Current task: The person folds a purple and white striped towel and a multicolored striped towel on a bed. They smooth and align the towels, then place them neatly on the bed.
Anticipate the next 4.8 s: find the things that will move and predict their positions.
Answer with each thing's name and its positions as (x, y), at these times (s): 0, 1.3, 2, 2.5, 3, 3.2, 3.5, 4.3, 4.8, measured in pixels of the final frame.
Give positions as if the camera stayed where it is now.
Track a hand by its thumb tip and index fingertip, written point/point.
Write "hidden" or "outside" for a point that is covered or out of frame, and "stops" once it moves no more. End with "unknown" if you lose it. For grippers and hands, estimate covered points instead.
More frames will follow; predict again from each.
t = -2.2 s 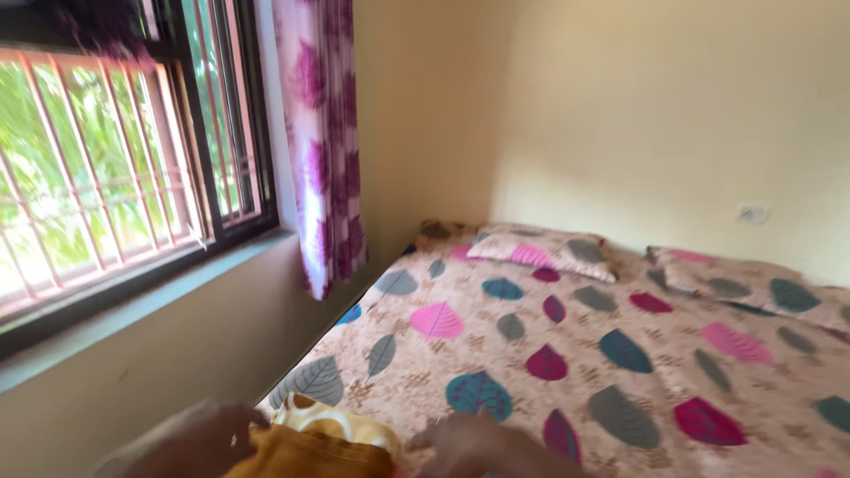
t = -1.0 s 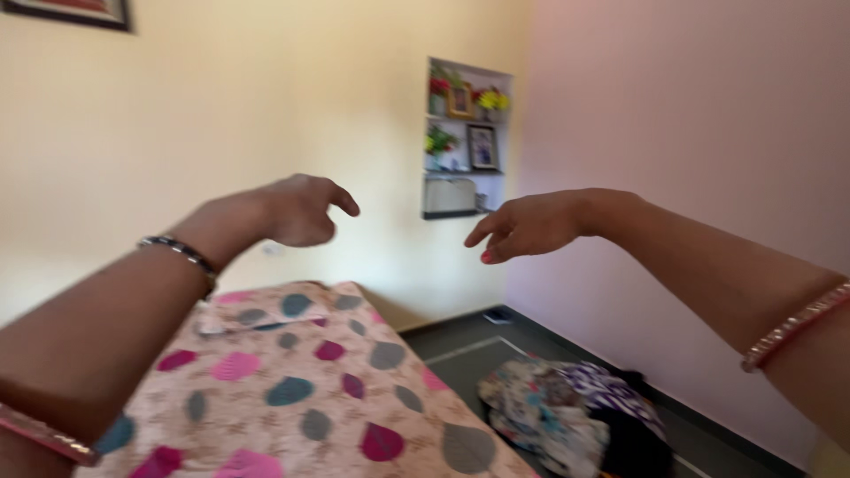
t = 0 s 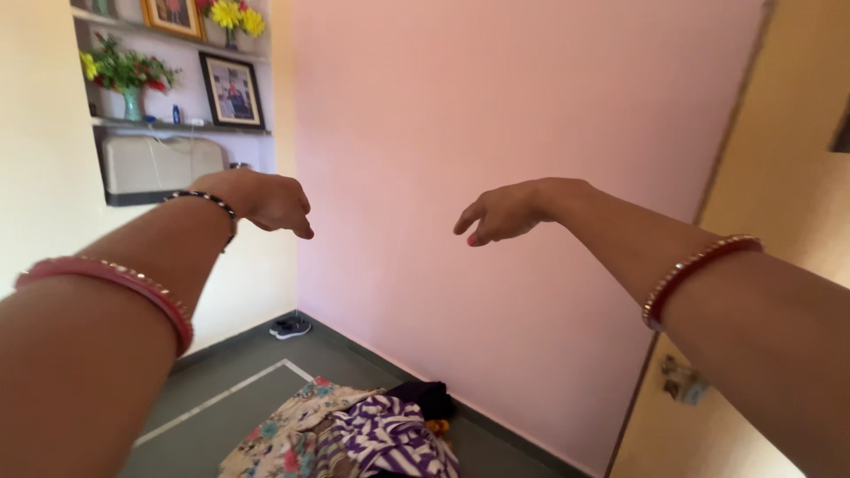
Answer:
purple and white striped towel: (389, 436) (389, 436) (413, 416) (401, 309) (396, 219) (370, 218) (372, 209) (319, 226) (344, 307)
left hand: (307, 241)/(298, 224) (403, 365)/(398, 370) (429, 361)/(424, 366) (389, 254)/(396, 257) (382, 155)/(389, 157) (376, 149)/(369, 164) (416, 147)/(392, 142) (283, 151)/(261, 175) (414, 212)/(393, 220)
right hand: (478, 246)/(466, 235) (427, 347)/(421, 351) (420, 337)/(415, 339) (408, 241)/(402, 242) (411, 138)/(402, 134) (425, 144)/(411, 136) (440, 120)/(435, 128) (429, 133)/(416, 130) (420, 216)/(406, 227)

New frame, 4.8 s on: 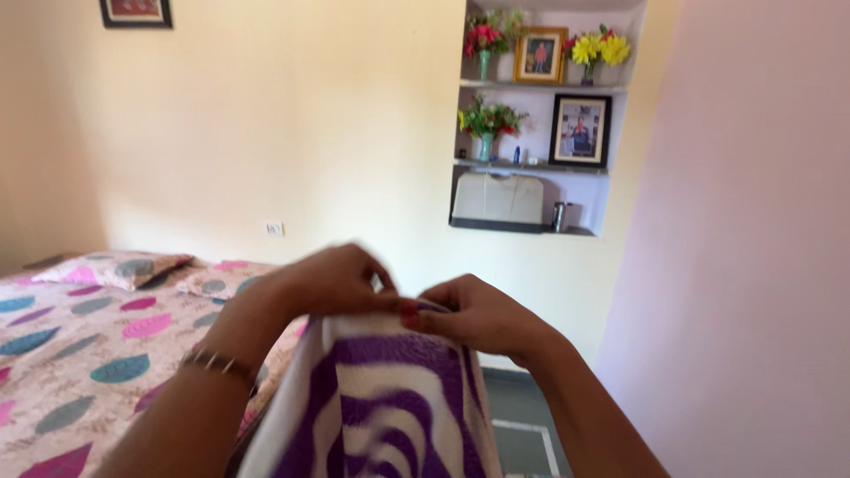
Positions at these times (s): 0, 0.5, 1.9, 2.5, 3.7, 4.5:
purple and white striped towel: (379, 398) (419, 467) (452, 392) (444, 360) (492, 334) (469, 256)
left hand: (410, 310)/(387, 310) (378, 398)/(381, 376) (452, 334)/(454, 334) (352, 251)/(365, 256) (482, 221)/(482, 210) (387, 136)/(404, 143)
right hand: (398, 322)/(407, 329) (497, 402)/(492, 391) (465, 264)/(486, 290) (536, 165)/(537, 179) (507, 231)/(523, 228) (544, 185)/(559, 167)

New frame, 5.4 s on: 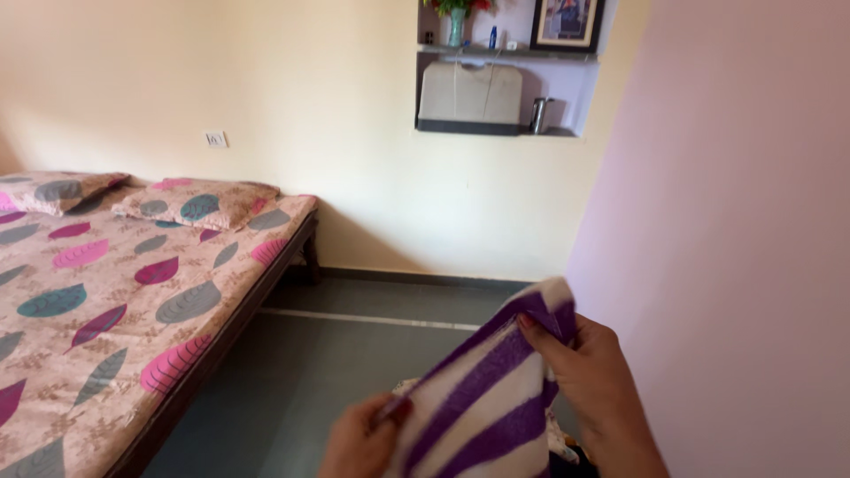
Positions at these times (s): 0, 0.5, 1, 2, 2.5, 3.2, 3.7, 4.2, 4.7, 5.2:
purple and white striped towel: (485, 396) (414, 432) (467, 262) (429, 30) (379, 104) (396, 287) (457, 340) (460, 379) (406, 391) (416, 425)
left hand: (410, 402)/(417, 402) (386, 360)/(390, 345) (343, 333)/(348, 340) outside outside (413, 99)/(416, 99) (408, 331)/(413, 341) (288, 321)/(294, 306) (387, 312)/(384, 308) (329, 325)/(331, 309)
right hand: (515, 316)/(510, 324) (396, 355)/(412, 378) (470, 123)/(487, 161) outside outside (391, 165)/(396, 146) (501, 204)/(506, 191) (608, 244)/(638, 219) (454, 262)/(451, 255) (507, 328)/(509, 297)

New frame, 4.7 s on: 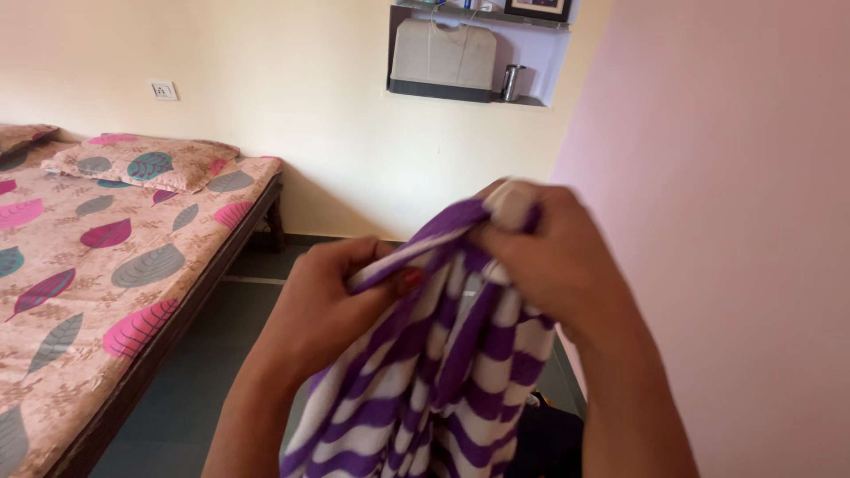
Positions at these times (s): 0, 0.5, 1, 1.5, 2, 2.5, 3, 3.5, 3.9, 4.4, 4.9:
purple and white striped towel: (432, 358) (436, 394) (477, 350) (441, 394) (481, 355) (441, 393) (486, 342) (428, 344) (429, 321) (416, 337) (397, 381)
left hand: (410, 280)/(403, 277) (342, 297)/(342, 281) (417, 336)/(422, 321) (393, 277)/(404, 265) (418, 329)/(415, 329) (434, 282)/(435, 265) (348, 322)/(340, 319) (332, 189)/(355, 173) (348, 190)/(391, 200) (347, 236)/(357, 235) (389, 279)/(383, 273)
right hand: (480, 229)/(475, 223) (524, 296)/(523, 267) (537, 211)/(536, 195) (457, 317)/(456, 272) (587, 188)/(596, 183) (450, 291)/(445, 272) (599, 196)/(589, 183) (445, 314)/(417, 267) (413, 272)/(402, 266) (388, 261)/(385, 239) (376, 318)/(376, 309)

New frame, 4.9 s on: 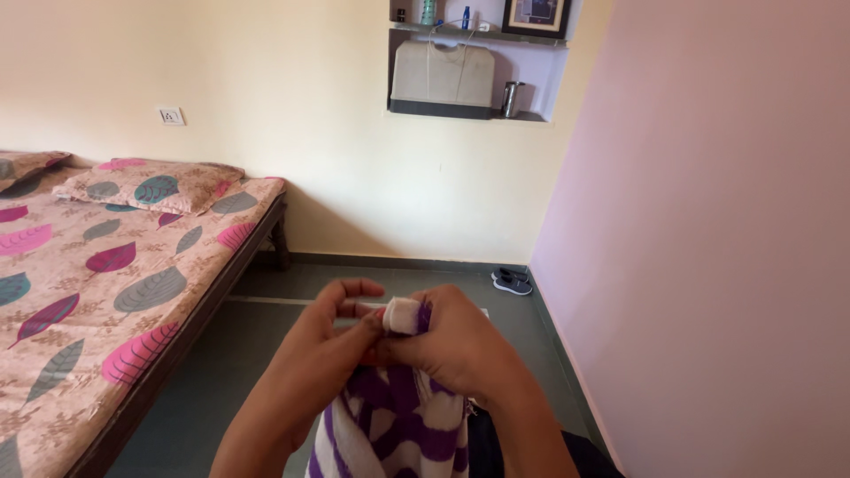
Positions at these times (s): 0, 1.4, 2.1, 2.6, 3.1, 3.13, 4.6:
purple and white striped towel: (394, 418) (391, 383) (397, 326) (333, 210) (325, 226) (328, 228) (353, 344)
left hand: (385, 310)/(380, 302) (320, 295)/(333, 288) (339, 267)/(313, 225) (246, 187)/(242, 147) (308, 192)/(329, 211) (322, 199)/(336, 226) (345, 280)/(337, 288)
right hand: (372, 352)/(373, 342) (364, 320)/(361, 286) (360, 193)/(375, 232) (234, 10)/(274, 70) (283, 30)/(287, 65) (288, 32)/(291, 64) (284, 222)/(319, 247)

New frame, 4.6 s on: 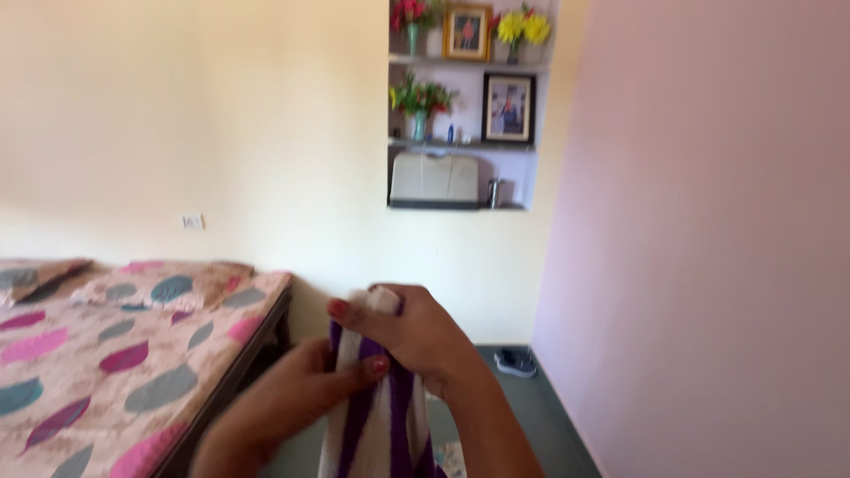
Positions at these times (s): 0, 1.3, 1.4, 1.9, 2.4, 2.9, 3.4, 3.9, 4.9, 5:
purple and white striped towel: (379, 405) outside outside outside (349, 398) (243, 232) (230, 274) (230, 320) (266, 351) (283, 373)
left hand: (371, 353)/(360, 363) (310, 457)/(328, 465) (310, 457)/(329, 463) (331, 446)/(338, 477) (336, 275)/(332, 296) outside (94, 76)/(122, 109) (74, 132)/(93, 136) (155, 207)/(161, 229) (237, 235)/(231, 243)
right hand: (339, 307)/(354, 326) (331, 464)/(326, 455) (328, 462)/(324, 457) (342, 448)/(340, 448) (351, 348)/(339, 345) (399, 195)/(397, 197) (347, 268)/(354, 261) (319, 277)/(327, 297) (312, 263)/(323, 277) (310, 277)/(318, 289)

